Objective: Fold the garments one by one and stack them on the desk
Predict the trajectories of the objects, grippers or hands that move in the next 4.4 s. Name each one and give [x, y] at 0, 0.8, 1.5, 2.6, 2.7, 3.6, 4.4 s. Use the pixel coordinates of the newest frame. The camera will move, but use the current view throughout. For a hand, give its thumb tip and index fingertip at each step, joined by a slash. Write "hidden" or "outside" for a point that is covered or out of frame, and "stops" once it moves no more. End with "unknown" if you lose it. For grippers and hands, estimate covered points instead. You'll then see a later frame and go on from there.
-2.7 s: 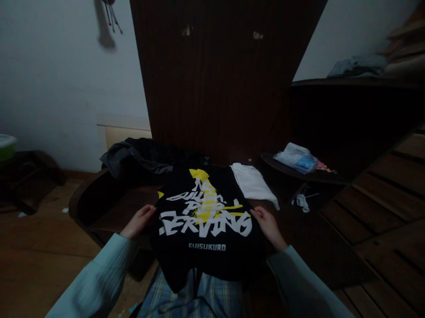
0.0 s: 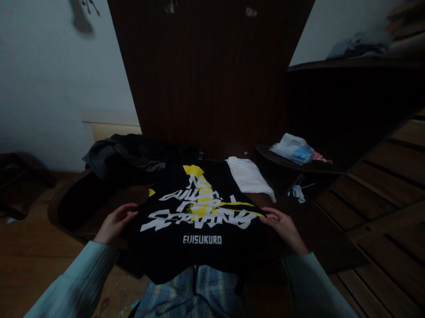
black T-shirt with white and yellow print: [199, 215] [201, 219] [201, 218] [193, 224] [191, 224] [196, 221] [201, 222]
left hand: [142, 212]/[138, 208] [139, 227]/[137, 218] [141, 232]/[142, 220] [158, 193]/[151, 191] [158, 197]/[154, 192] [169, 196]/[170, 190] [159, 240]/[158, 241]
right hand: [260, 219]/[260, 210] [270, 236]/[271, 230] [269, 243]/[266, 231] [183, 183]/[182, 184] [174, 180]/[175, 184] [167, 163]/[171, 163] [196, 168]/[191, 168]

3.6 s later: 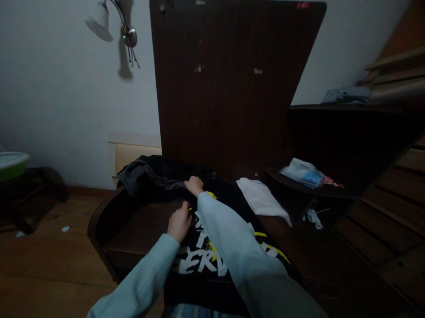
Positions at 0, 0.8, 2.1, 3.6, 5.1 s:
black T-shirt with white and yellow print: [214, 243] [219, 244] [234, 243] [231, 248] [223, 252]
left hand: [189, 215]/[189, 209] [181, 260]/[179, 262] [218, 268]/[213, 239] [217, 200]/[215, 191] [211, 191]/[207, 182]
right hand: [186, 182]/[188, 183] [211, 188]/[206, 187] [240, 188]/[236, 184] [219, 196]/[218, 200] outside

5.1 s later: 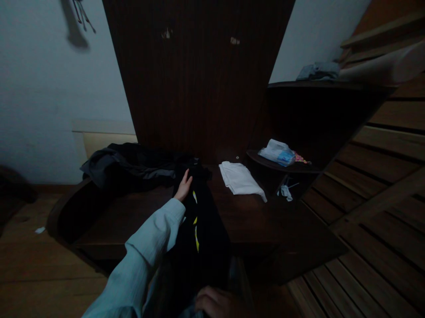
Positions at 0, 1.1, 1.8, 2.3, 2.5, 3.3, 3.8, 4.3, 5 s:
left hand: [191, 177]/[188, 168] [198, 201]/[201, 188] [208, 206]/[208, 198] [213, 214]/[208, 200] [212, 214]/[208, 200] [211, 214]/[209, 201] [208, 211]/[206, 199] [200, 204]/[203, 199] [200, 216]/[206, 210]
right hand: outside/[196, 317] [208, 194]/[206, 180] [194, 182]/[195, 183] [187, 183]/[189, 185] [189, 181]/[188, 183] [217, 195]/[214, 194] [213, 187]/[209, 186] [200, 190]/[200, 190] [200, 188]/[201, 187]

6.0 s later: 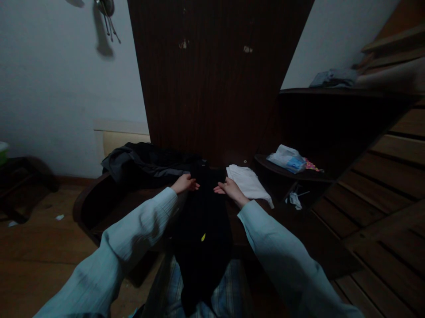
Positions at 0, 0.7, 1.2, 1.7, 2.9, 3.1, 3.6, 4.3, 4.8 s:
black T-shirt with white and yellow print: [204, 232] [205, 218] [204, 216] [206, 220] [208, 222] [207, 220] [207, 221] [206, 217] [207, 206]
left hand: [195, 181]/[196, 181] [192, 177]/[198, 175] [203, 198]/[204, 196] [212, 215]/[212, 203] [197, 250]/[211, 239] [204, 248]/[214, 246] [202, 245]/[209, 244] [199, 216]/[200, 203] [200, 197]/[202, 189]
right hand: [216, 184]/[215, 181] [218, 178]/[212, 175] [212, 189]/[208, 189] [204, 185]/[203, 186] [244, 255]/[239, 251] [242, 271]/[233, 257] [234, 305]/[240, 309] [213, 218]/[212, 205] [218, 198]/[217, 190]

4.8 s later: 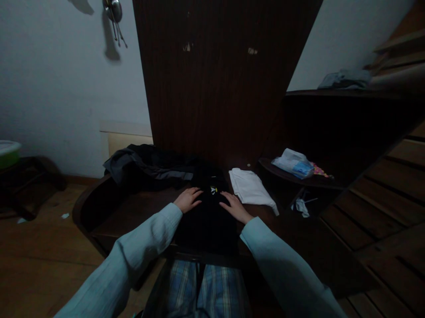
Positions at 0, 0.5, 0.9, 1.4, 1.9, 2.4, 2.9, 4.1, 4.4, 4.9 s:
black T-shirt with white and yellow print: [209, 211] [209, 213] [209, 213] [206, 215] [205, 214] [204, 214] [203, 215] [203, 217] stops
left hand: [201, 202]/[204, 194] [186, 241]/[190, 239] [185, 235]/[189, 234] [166, 245]/[178, 230] [163, 245]/[176, 233] [166, 245]/[184, 232] [210, 262]/[213, 241] [193, 245]/[193, 243] [192, 250]/[192, 246] [193, 262]/[198, 258]
right hand: [220, 203]/[219, 195] [218, 236]/[214, 231] [201, 239]/[199, 236] [197, 247]/[195, 246] [206, 228]/[206, 231] [203, 242]/[203, 238] [230, 240]/[231, 233] [234, 262]/[233, 264] [231, 269]/[224, 264] [221, 201]/[224, 207]

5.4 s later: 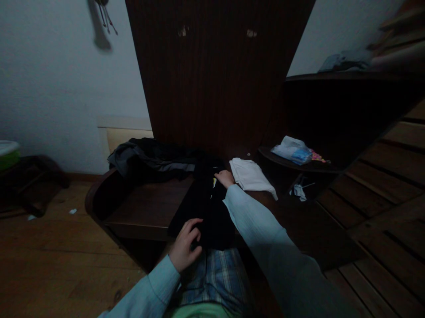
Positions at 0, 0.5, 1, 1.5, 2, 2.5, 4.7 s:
black T-shirt with white and yellow print: [207, 204] [209, 203] [213, 206] [216, 208] [215, 212] stops
left hand: [195, 248]/[198, 245] [200, 226]/[199, 212] [210, 213]/[212, 203] [217, 228]/[217, 213] [216, 207]/[214, 207] [203, 178]/[205, 179] [200, 173]/[199, 175]
right hand: [215, 176]/[217, 180] [213, 192]/[217, 184] [217, 199]/[218, 188] [216, 191]/[214, 184] [210, 200]/[207, 189] [225, 176]/[227, 169] [221, 184]/[227, 183]

